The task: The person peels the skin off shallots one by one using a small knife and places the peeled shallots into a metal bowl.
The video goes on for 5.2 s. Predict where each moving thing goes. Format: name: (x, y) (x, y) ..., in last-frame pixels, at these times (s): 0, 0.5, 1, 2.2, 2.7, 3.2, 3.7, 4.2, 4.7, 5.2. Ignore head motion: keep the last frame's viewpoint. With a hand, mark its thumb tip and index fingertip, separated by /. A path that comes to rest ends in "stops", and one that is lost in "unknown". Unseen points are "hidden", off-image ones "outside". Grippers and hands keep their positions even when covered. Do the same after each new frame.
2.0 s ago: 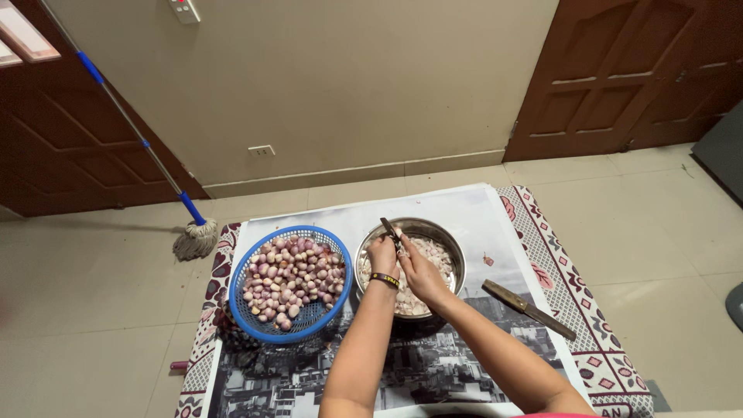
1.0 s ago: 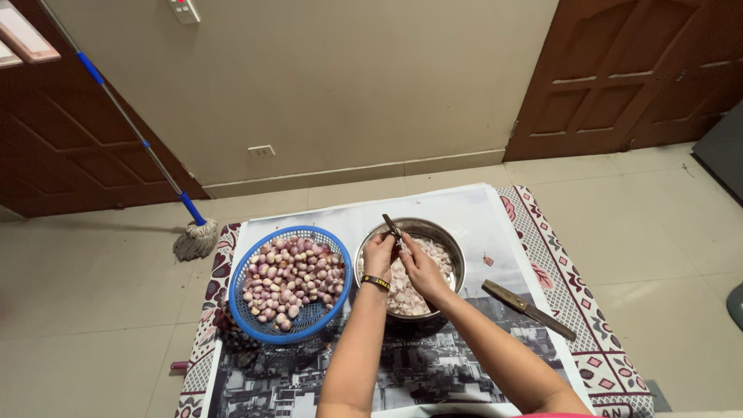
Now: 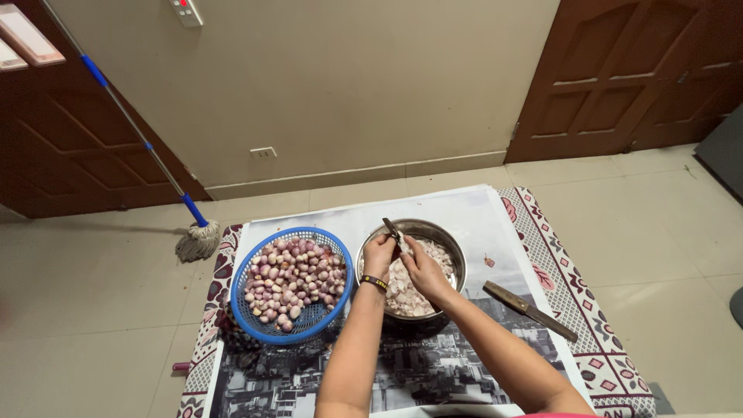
small dark knife: (397, 237) (397, 235) (397, 234) (398, 236) (408, 247) (418, 257) (420, 259) (403, 253) (407, 253) (407, 246)
small purple shallot: hidden hidden hidden hidden hidden hidden hidden (377, 254) (395, 248) (398, 249)
left hand: (394, 237)/(398, 237) (396, 237)/(401, 236) (397, 235)/(401, 237) (397, 243)/(402, 244) (389, 252)/(388, 258) (328, 311)/(320, 307) (336, 303)/(330, 301) (375, 255)/(379, 254) (393, 247)/(398, 246) (396, 246)/(399, 247)
right hand: (402, 254)/(406, 234) (402, 252)/(407, 231) (403, 252)/(408, 232) (404, 254)/(409, 238) (420, 257)/(415, 250) (420, 266)/(420, 257) (423, 265)/(421, 260) (412, 259)/(406, 266) (417, 262)/(405, 252) (417, 259)/(407, 242)

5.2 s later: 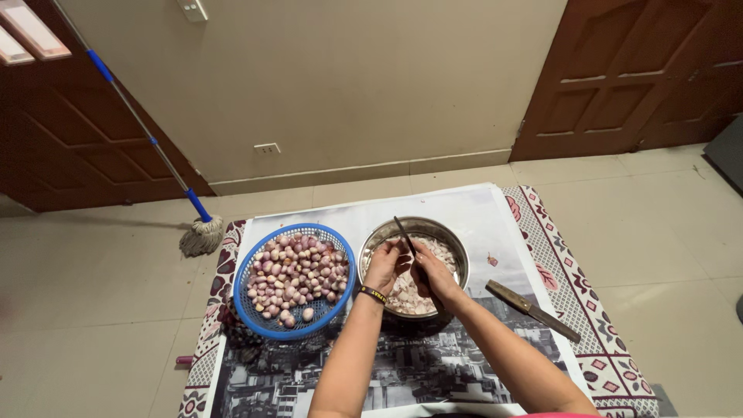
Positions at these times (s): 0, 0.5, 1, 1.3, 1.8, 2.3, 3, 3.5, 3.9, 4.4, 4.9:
small dark knife: (410, 244) (404, 245) (406, 238) (411, 231) (410, 230) (408, 229) (403, 231) (403, 231) (414, 243) (426, 255) (421, 257)
small purple shallot: (401, 246) (395, 243) (400, 239) (408, 239) (406, 237) (405, 234) (400, 233) (400, 234) (416, 243) hidden hidden
left hand: (399, 244)/(402, 244) (395, 240)/(396, 236) (400, 235)/(402, 233) (408, 239)/(408, 239) (407, 237)/(409, 236) (406, 234)/(409, 231) (402, 232)/(405, 229) (402, 233)/(406, 230) (417, 244)/(418, 245) (316, 285)/(315, 285) (342, 304)/(327, 288)
right hand: (420, 257)/(410, 240) (410, 263)/(411, 240) (410, 259)/(413, 237) (415, 252)/(417, 237) (415, 251)/(417, 236) (414, 247)/(416, 232) (409, 248)/(414, 228) (407, 249)/(411, 230) (420, 248)/(419, 243) (431, 262)/(426, 254) (426, 264)/(421, 256)

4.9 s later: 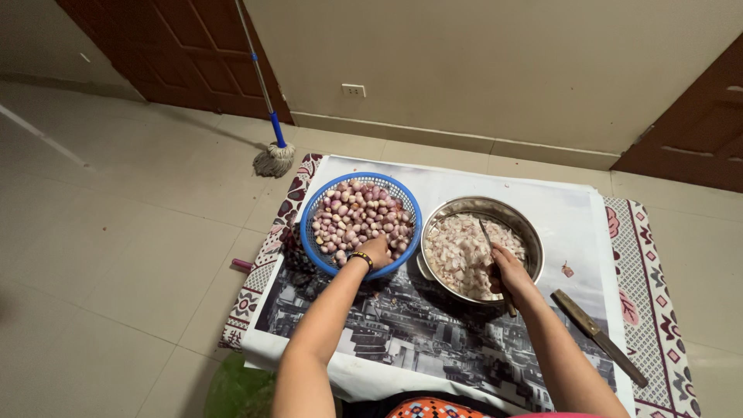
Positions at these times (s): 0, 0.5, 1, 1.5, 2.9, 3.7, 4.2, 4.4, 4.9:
small dark knife: (490, 244) (493, 244) (489, 238) (486, 235) (490, 217) (489, 216) (486, 216) (483, 215) (489, 212)
small purple shallot: hidden (386, 248) (432, 224) (472, 226) (475, 217) stops
left hand: (394, 264)/(383, 245) (392, 261)/(388, 258) (431, 224)/(434, 220) (468, 228)/(471, 221) (479, 215)/(484, 213) (474, 211)/(478, 210) (475, 207)/(478, 207) (478, 208)/(479, 210) (478, 215)/(481, 218)
right hand: (494, 252)/(489, 243) (498, 253)/(492, 244) (495, 248)/(485, 236) (495, 248)/(484, 234) (489, 239)/(499, 218) (490, 239)/(497, 219) (487, 243)/(495, 220) (485, 243)/(494, 219) (492, 234)/(499, 215)

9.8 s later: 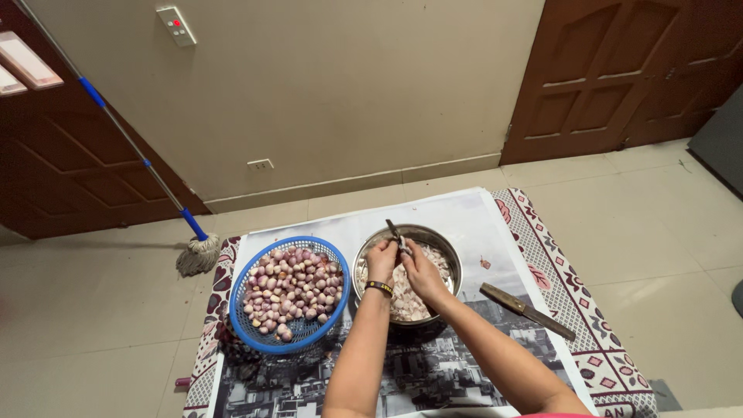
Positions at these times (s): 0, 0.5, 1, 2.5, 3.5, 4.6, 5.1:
small dark knife: (398, 238) (398, 238) (399, 237) (399, 234) (410, 244) (425, 264) (422, 265)
small purple shallot: (394, 242) (394, 242) (394, 240) (397, 240) (408, 246) hidden hidden
left hand: (396, 240)/(400, 241) (396, 242)/(400, 242) (397, 239)/(400, 240) (399, 240)/(404, 239) (407, 247)/(405, 252) (331, 320)/(334, 313) (327, 315)/(328, 310)
right hand: (405, 255)/(407, 239) (405, 254)/(407, 239) (405, 256)/(408, 240) (406, 253)/(408, 236) (413, 246)/(412, 245) (427, 272)/(424, 270) (426, 273)/(422, 272)

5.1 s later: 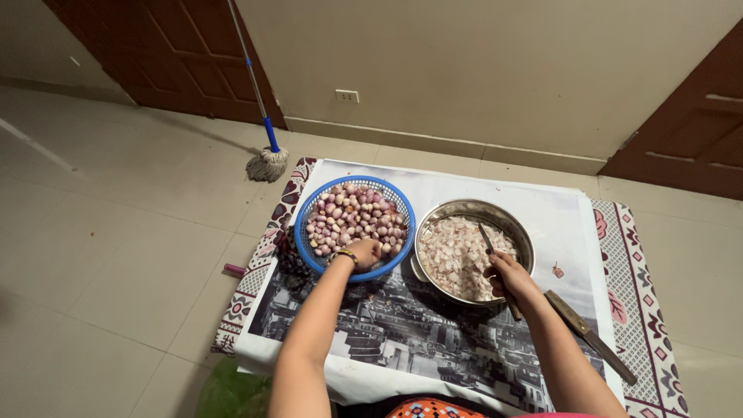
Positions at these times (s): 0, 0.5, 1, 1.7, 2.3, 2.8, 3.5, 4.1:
small dark knife: (490, 247) (484, 245) (490, 241) (488, 226) (481, 224) (475, 223) (479, 219) (486, 220)
small purple shallot: (377, 248) (429, 229) (477, 235) (480, 234) (472, 227) (466, 223) (468, 221) (475, 225)
left hand: (377, 262)/(379, 257) (426, 228)/(433, 223) (473, 232)/(480, 236) (476, 234)/(476, 236) (471, 226)/(473, 229) (468, 221)/(471, 225) (467, 216)/(471, 220) (473, 223)/(476, 226)
right hand: (493, 257)/(487, 255) (491, 250)/(480, 259) (494, 255)/(491, 231) (485, 246)/(491, 227) (482, 244)/(488, 227) (479, 245)/(485, 229) (479, 242)/(487, 225) (485, 236)/(493, 220)

